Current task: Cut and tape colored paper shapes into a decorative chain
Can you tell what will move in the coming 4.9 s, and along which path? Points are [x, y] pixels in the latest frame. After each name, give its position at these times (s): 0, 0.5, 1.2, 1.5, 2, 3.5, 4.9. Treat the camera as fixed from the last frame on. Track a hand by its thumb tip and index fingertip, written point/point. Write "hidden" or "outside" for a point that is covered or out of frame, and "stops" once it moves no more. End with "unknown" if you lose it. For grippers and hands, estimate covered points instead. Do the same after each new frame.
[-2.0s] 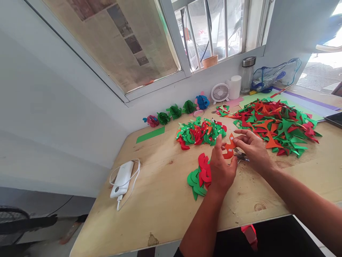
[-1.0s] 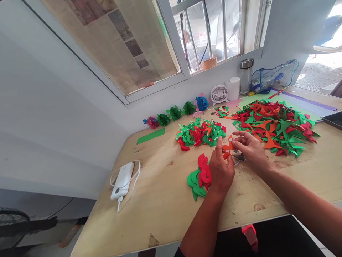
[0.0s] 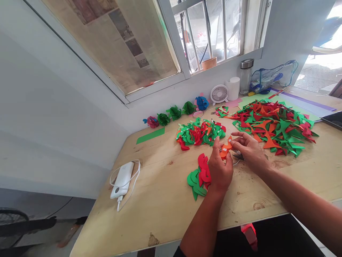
left hand: [228, 154]/[218, 137] [224, 151]/[215, 139] [224, 150]/[215, 142] [224, 151]/[216, 142] [221, 151]/[214, 143] [221, 151]/[214, 142] [224, 151]/[212, 140]
right hand: [229, 140]/[231, 135] [227, 144]/[229, 135] [227, 144]/[230, 135] [227, 143]/[229, 135] [225, 148]/[226, 150] [226, 154]/[227, 158] [226, 152]/[226, 156]

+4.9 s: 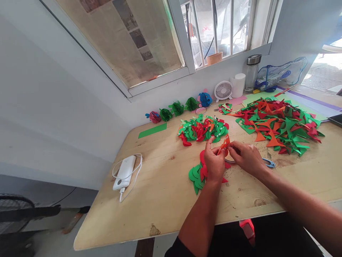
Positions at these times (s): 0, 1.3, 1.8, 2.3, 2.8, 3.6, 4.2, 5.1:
orange paper cutout: [224, 146] [228, 143] [228, 144] [226, 138] [199, 130] stops
left hand: [226, 147]/[214, 137] [224, 143]/[214, 134] [228, 148]/[216, 136] [222, 144]/[212, 137] [200, 132]/[191, 128] [205, 162]/[202, 146] [206, 161]/[204, 146] [203, 166]/[207, 151]
right hand: [229, 148]/[229, 152] [231, 142]/[235, 147] [231, 140]/[233, 147] [237, 136]/[237, 142] [239, 136]/[238, 140] [237, 139]/[236, 142] [238, 140]/[236, 141] [233, 140]/[233, 142]

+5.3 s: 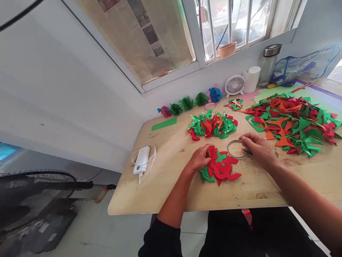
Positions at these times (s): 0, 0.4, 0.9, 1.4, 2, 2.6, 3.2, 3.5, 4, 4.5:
red paper cutout: [212, 155] [212, 155] [216, 146] [223, 143] [226, 145] [230, 146] [231, 148] [231, 152] [234, 153] [237, 155]
left hand: [209, 161]/[215, 148] [208, 157]/[208, 146] [207, 147]/[200, 139] [215, 146]/[207, 140] [217, 147]/[209, 141] [221, 147]/[212, 140] [219, 148]/[213, 140] [229, 146]/[222, 137] [235, 148]/[228, 136] [238, 152]/[235, 141]
right hand: [240, 138]/[240, 141] [239, 138]/[239, 141] [237, 139]/[236, 143] [233, 142]/[230, 142] [235, 139]/[234, 143] [234, 140]/[235, 148] [233, 144]/[236, 151] [231, 149]/[236, 155] [237, 140]/[235, 143] [237, 138]/[238, 142]

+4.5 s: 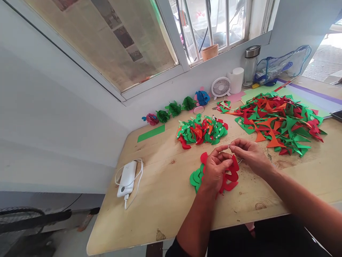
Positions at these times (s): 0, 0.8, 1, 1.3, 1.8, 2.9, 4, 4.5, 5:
red paper cutout: [232, 163] [235, 166] [234, 165] [234, 166] [236, 166] [225, 162] [226, 163] [226, 162] [229, 159]
left hand: [233, 161]/[228, 147] [237, 161]/[229, 147] [235, 160]/[224, 144] [235, 160]/[225, 144] [238, 163]/[229, 145] [222, 154]/[209, 141] [222, 154]/[209, 141] [223, 154]/[209, 142] [228, 157]/[227, 151]
right hand: [229, 146]/[231, 149] [229, 148]/[233, 152] [229, 149]/[234, 152] [230, 144]/[232, 145] [229, 146]/[232, 149] [224, 153]/[227, 157] [225, 153]/[226, 157] [226, 151]/[227, 155] [228, 147]/[232, 152]

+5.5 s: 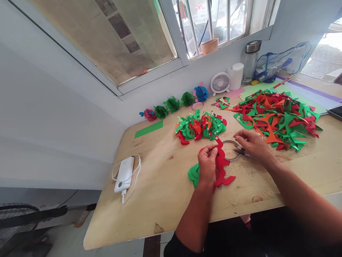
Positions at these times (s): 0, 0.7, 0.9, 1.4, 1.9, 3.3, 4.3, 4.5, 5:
red paper cutout: [220, 152] [222, 151] [222, 151] [223, 151] [223, 151] [224, 148] [227, 149] stops
left hand: [218, 148]/[218, 146] [220, 148]/[219, 146] [221, 148]/[220, 146] [222, 149]/[220, 146] [222, 149]/[221, 146] [222, 150]/[221, 148] [228, 152]/[230, 152] [229, 153]/[231, 153] [228, 156]/[232, 155]
right hand: [235, 137]/[235, 140] [244, 147]/[240, 147] [243, 147]/[239, 148] [242, 148]/[239, 148] [240, 147]/[241, 149] [237, 147]/[233, 148] [233, 151]/[229, 151] [233, 151]/[229, 152] [232, 151]/[231, 154]

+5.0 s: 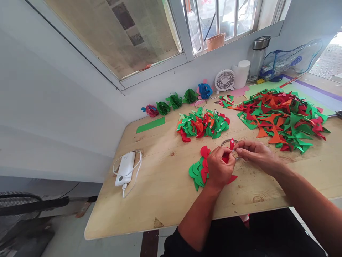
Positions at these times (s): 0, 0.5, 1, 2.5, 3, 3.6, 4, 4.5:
left hand: [231, 156]/[234, 154] [233, 155]/[235, 155] [230, 149]/[231, 148] [227, 148]/[226, 146] [229, 150]/[227, 145] [231, 151]/[226, 143] [231, 150]/[223, 143] [232, 150]/[223, 143]
right hand: [235, 150]/[233, 153] [238, 145]/[237, 149] [242, 142]/[240, 136] [234, 151]/[230, 140] [235, 150]/[231, 139] stops

